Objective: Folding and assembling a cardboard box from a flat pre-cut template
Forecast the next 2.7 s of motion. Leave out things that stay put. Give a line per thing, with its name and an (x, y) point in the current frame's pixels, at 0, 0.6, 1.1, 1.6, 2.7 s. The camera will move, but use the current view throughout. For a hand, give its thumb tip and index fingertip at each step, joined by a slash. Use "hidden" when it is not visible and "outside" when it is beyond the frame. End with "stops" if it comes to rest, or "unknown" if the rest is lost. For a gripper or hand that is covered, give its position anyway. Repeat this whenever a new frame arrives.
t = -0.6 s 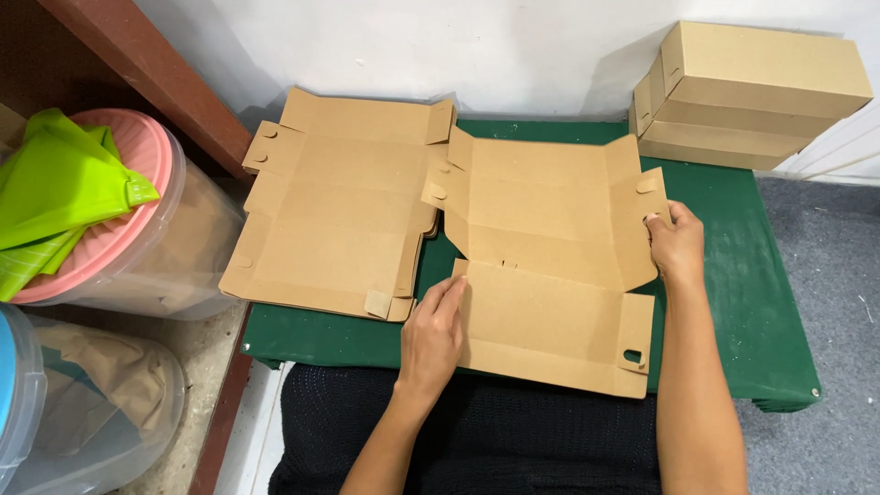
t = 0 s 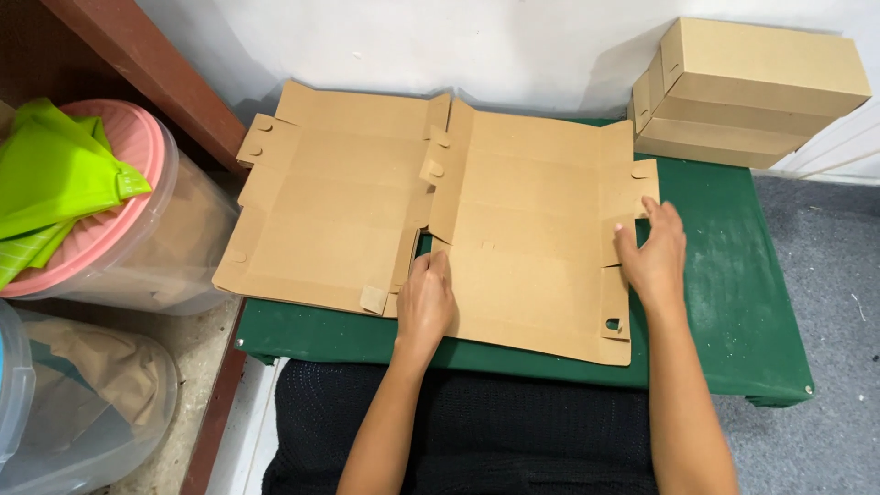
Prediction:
flat brown cardboard box template: (533, 227) (521, 207) (524, 210) (525, 212) (536, 221)
left hand: (438, 281)/(443, 263) (442, 268)/(441, 247) (501, 336)/(496, 307) (478, 330)/(476, 319) (467, 300)/(458, 295)
right hand: (618, 232)/(644, 202) (543, 313)/(548, 294) (521, 331)/(524, 312) (591, 330)/(591, 322) (612, 318)/(615, 319)

